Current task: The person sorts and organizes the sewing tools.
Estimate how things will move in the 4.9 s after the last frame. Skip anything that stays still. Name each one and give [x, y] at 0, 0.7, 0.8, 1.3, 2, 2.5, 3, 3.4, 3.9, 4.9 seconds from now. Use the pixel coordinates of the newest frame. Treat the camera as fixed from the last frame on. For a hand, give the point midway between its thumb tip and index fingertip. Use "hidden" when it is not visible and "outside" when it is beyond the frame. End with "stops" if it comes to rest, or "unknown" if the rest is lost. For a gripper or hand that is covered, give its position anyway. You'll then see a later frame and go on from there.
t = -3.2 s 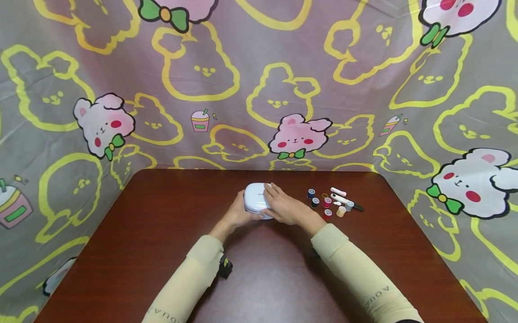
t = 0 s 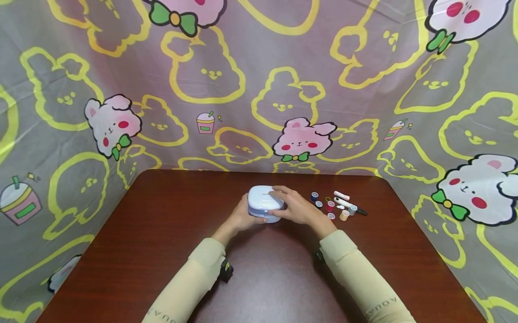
pale blue sewing box with hinged lid: [263, 201] [265, 200] [265, 200] [266, 197] [265, 186] stops
right hand: [268, 204] [274, 200] [275, 199] [277, 194] [281, 182] [280, 177] [282, 178] [281, 182] [279, 188] [265, 203]

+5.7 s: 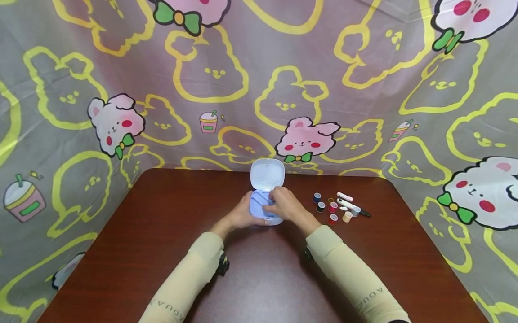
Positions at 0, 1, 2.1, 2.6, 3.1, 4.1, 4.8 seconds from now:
lavender plastic insert tray: [265, 205] [265, 204] [266, 202] [268, 203] [271, 205] [274, 218] [273, 223]
right hand: [265, 206] [266, 206] [269, 202] [273, 204] [275, 206] [277, 219] [276, 222]

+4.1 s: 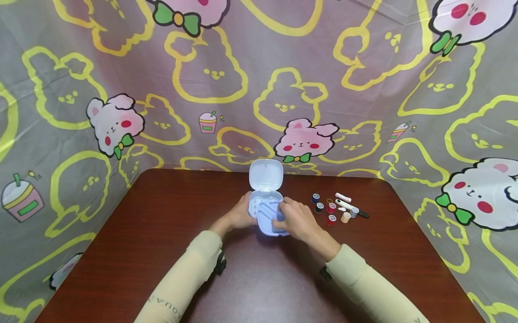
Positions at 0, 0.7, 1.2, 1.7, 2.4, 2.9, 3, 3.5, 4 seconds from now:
lavender plastic insert tray: [273, 219] [272, 223] [272, 230] [271, 237] [270, 247] [272, 255] stops
right hand: [275, 219] [275, 223] [276, 230] [275, 238] [274, 249] [274, 255] stops

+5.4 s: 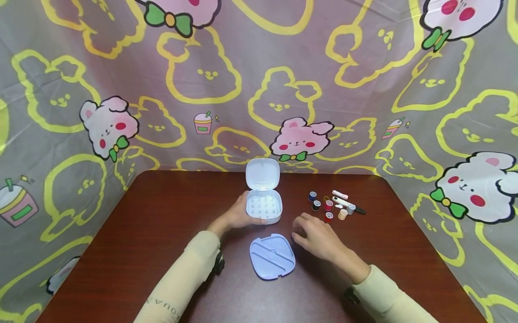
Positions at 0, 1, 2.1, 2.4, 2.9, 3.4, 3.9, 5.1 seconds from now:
red thread spool: [329, 217] [327, 217] [326, 218] [324, 218] [320, 219] [316, 217] [311, 214] [297, 210]
right hand: [293, 234] [321, 217] [325, 216] [323, 217] [319, 218] [315, 215] [309, 213] [296, 209]

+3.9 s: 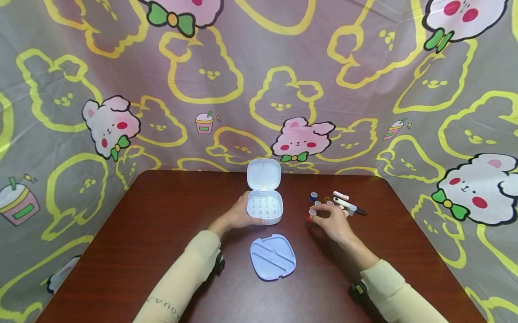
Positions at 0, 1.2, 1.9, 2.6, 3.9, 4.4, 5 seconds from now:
red thread spool: [312, 214] [298, 211] [293, 210] [287, 209] [276, 205] [272, 201] [266, 196]
right hand: [310, 214] [297, 209] [292, 209] [286, 209] [276, 203] [271, 199] [265, 194]

